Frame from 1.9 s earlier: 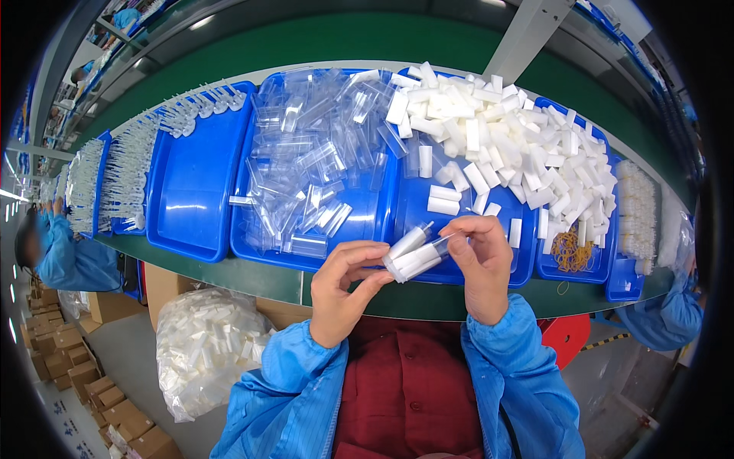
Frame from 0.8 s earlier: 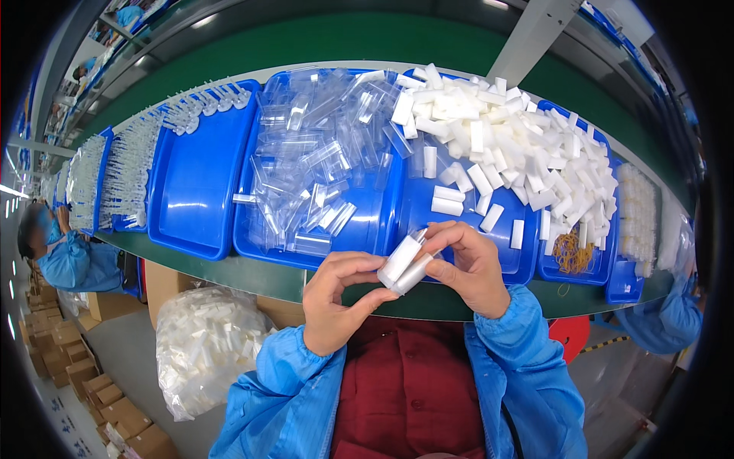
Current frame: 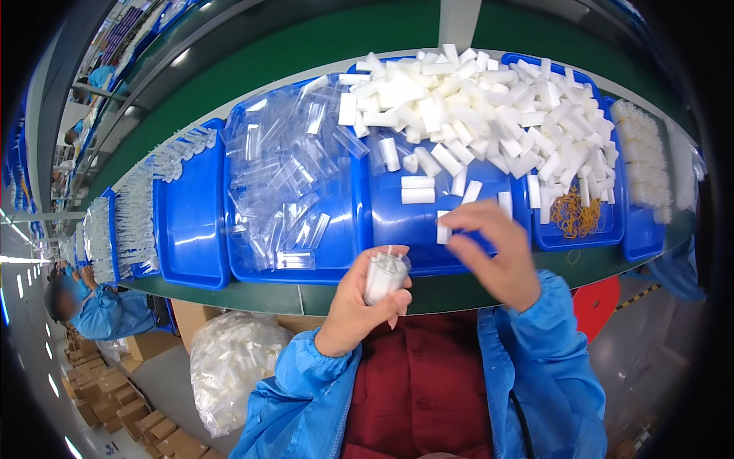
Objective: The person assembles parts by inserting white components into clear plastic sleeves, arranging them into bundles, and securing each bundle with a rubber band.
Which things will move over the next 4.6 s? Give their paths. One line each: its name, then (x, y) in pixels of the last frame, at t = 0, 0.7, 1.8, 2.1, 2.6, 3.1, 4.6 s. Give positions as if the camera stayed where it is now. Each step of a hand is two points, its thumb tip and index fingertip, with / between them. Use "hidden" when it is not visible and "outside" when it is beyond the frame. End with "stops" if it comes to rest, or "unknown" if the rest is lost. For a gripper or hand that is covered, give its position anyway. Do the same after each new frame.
bundle of white pieces in clear sleeves: (385, 279) (368, 280) (374, 275) (392, 290) (397, 299) stops
metal tweezers: hidden hidden (478, 242) (453, 231) (435, 236) (427, 245) (435, 234)
left hand: (408, 290)/(406, 251) (390, 291)/(384, 253) (375, 266)/(391, 232) (415, 306)/(417, 258) (416, 314)/(427, 281) stops
right hand: (452, 248)/(448, 228) (452, 296)/(449, 278) (458, 255)/(467, 225) (440, 240)/(447, 217) (422, 244)/(429, 227) (413, 260)/(421, 243) (415, 251)/(424, 231)

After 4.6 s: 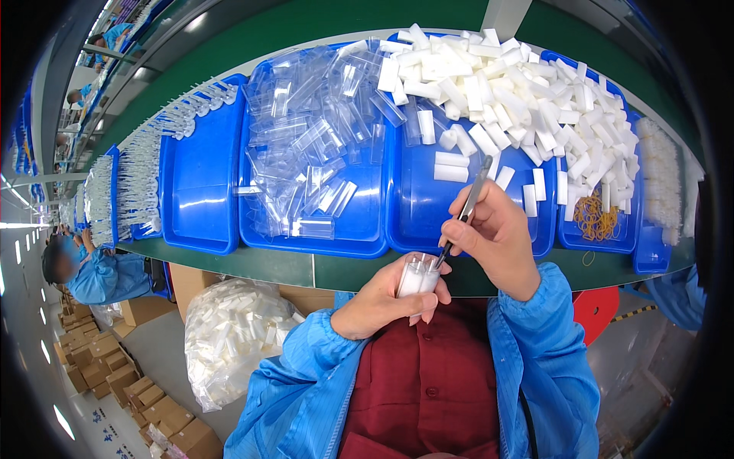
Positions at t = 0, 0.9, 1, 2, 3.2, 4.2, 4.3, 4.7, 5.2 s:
bundle of white pieces in clear sleeves: (417, 281) (412, 281) (408, 280) (415, 275) (392, 245) (414, 256) (363, 235) (435, 305) (404, 259)
metal tweezers: (464, 213) (480, 205) (478, 204) (469, 233) stops
yellow rubber band: hidden hidden hidden hidden (613, 196) (448, 226) (437, 262) (469, 241) (423, 309)
left hand: (438, 299)/(447, 267) (429, 295)/(441, 264) (425, 295)/(439, 263) (425, 272)/(434, 243) (437, 260)/(423, 239) (445, 283)/(434, 263) (409, 258)/(396, 244) (467, 321)/(465, 282) (424, 285)/(433, 269)
right hand: (443, 230)/(452, 210) (451, 229)/(460, 209) (457, 224)/(465, 205) (418, 298)/(406, 244) (625, 210)/(630, 207) (463, 272)/(463, 209) (498, 295)/(482, 255) (482, 214)/(493, 132) (447, 371)/(421, 353)

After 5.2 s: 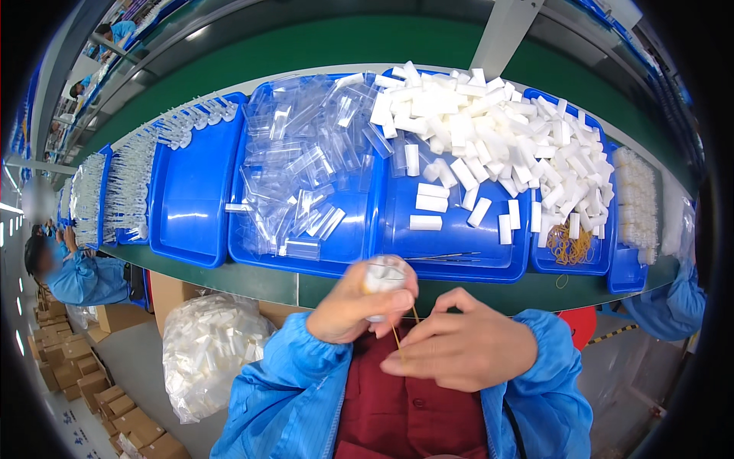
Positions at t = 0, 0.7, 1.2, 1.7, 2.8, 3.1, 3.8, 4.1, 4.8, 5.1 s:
bundle of white pieces in clear sleeves: (385, 279) (423, 286) (417, 295) (415, 290) (397, 290) (419, 252) (425, 280) (626, 251) (640, 244) hidden
yellow rubber band: (403, 325) (412, 285) (418, 305) (419, 299) (407, 289) (428, 258) (426, 275) (626, 250) hidden hidden
left hand: (404, 302)/(412, 288) (414, 289)/(417, 218) (414, 328)/(412, 259) (417, 324)/(408, 257) (333, 280)/(382, 220) (413, 293)/(382, 239) (421, 309)/(406, 243) (416, 286)/(396, 222) (435, 255)/(431, 246) (434, 305)/(425, 302)
right hand: (426, 384)/(401, 366) (413, 298)/(420, 265) (428, 328)/(423, 258) (432, 320)/(425, 260) (418, 283)/(396, 268) (432, 270)/(428, 235) (428, 328)/(441, 258) (618, 255)/(642, 255) (638, 251)/(649, 245) (582, 250)/(590, 239)

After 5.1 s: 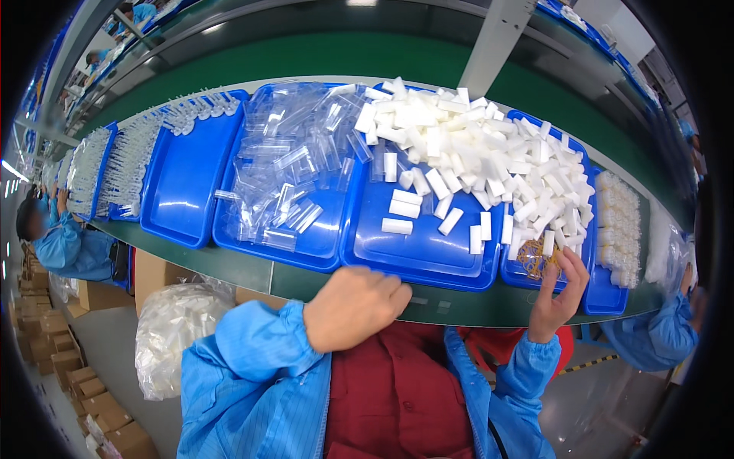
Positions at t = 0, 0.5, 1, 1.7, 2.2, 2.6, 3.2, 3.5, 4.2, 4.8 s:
white pronged plastic holder: hidden hidden hidden (261, 176) (380, 268) (376, 269) (374, 273) (370, 272) stops
white wedge piece: (397, 226) (397, 226) (408, 221) (424, 214) (419, 232) (421, 239) (400, 263) (383, 269) (383, 268) (386, 264)
white wedge piece: (404, 210) (404, 210) (404, 210) (404, 210) (404, 210) (404, 210) (404, 210) (404, 210) (421, 214) (393, 251)
left hand: (399, 305)/(390, 301) (361, 297)/(369, 289) (220, 130)/(223, 123) (265, 195)/(255, 179) (377, 295)/(365, 274) (371, 294)/(357, 273) (370, 297)/(360, 276) (365, 292)/(358, 277) (359, 295)/(365, 276) (367, 291)/(373, 272)
right hand: (554, 265)/(562, 254) (408, 238)/(397, 220) (405, 239)/(390, 218) (432, 209)/(428, 189) (437, 220)/(425, 207) (440, 223)/(430, 215) (415, 254)/(410, 241) (404, 260)/(401, 246) (429, 206)/(420, 190) (407, 235)/(403, 224)

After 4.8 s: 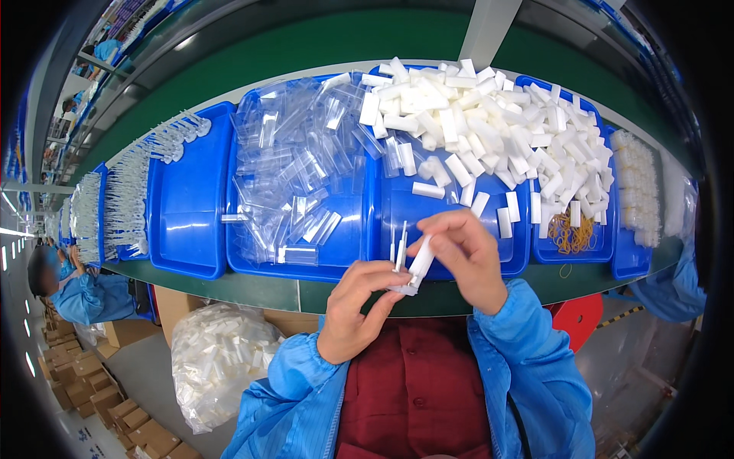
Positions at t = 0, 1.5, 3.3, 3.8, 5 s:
white pronged plastic holder: (404, 272) (409, 267) (428, 258) (410, 257) (415, 268)
white wedge piece: (428, 190) (439, 221) hidden hidden hidden
white wedge piece: (479, 204) (479, 204) hidden (489, 214) (453, 230)
left hand: (403, 295)/(408, 277) (398, 293)/(419, 273) (427, 290)/(432, 275) (403, 283)/(418, 265) (410, 306)/(430, 284)
right hand: (438, 233)/(431, 220) (445, 204)/(437, 197) (487, 232)/(485, 213) (495, 224)/(490, 212) (447, 210)/(447, 212)

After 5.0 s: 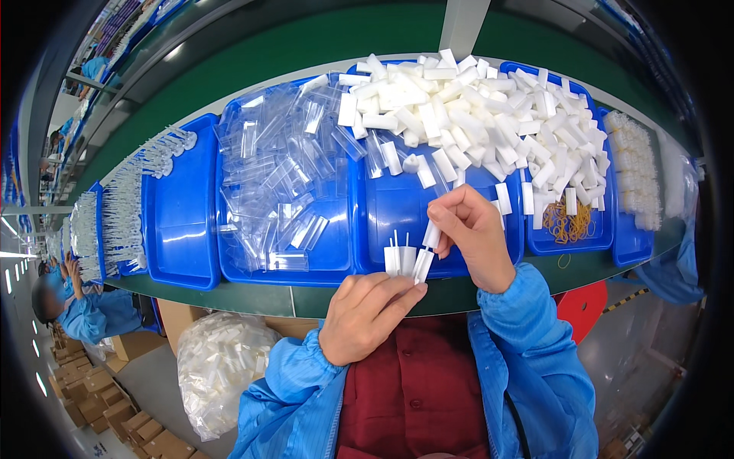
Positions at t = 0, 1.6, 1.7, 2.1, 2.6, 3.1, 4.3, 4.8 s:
white pronged plastic holder: (405, 270) (398, 252) (398, 252) (392, 258) (416, 276) (402, 274) (408, 269) (394, 263)
white wedge piece: hidden (492, 213) (488, 212) (473, 210) (440, 223) (414, 268) hidden hidden
left hand: (401, 308)/(420, 285) (393, 279)/(401, 264) (395, 278)/(404, 264) (383, 287)/(396, 271) (401, 307)/(425, 289) (392, 298)/(402, 285) (407, 296)/(391, 275) (402, 290)/(398, 265)
right hand: (433, 209)/(434, 211) (502, 224)/(505, 213) (497, 227)/(498, 215) (492, 215)/(487, 204) (456, 220)/(443, 190) (424, 257)/(422, 247) (423, 286)/(427, 252) (423, 272)/(426, 248)

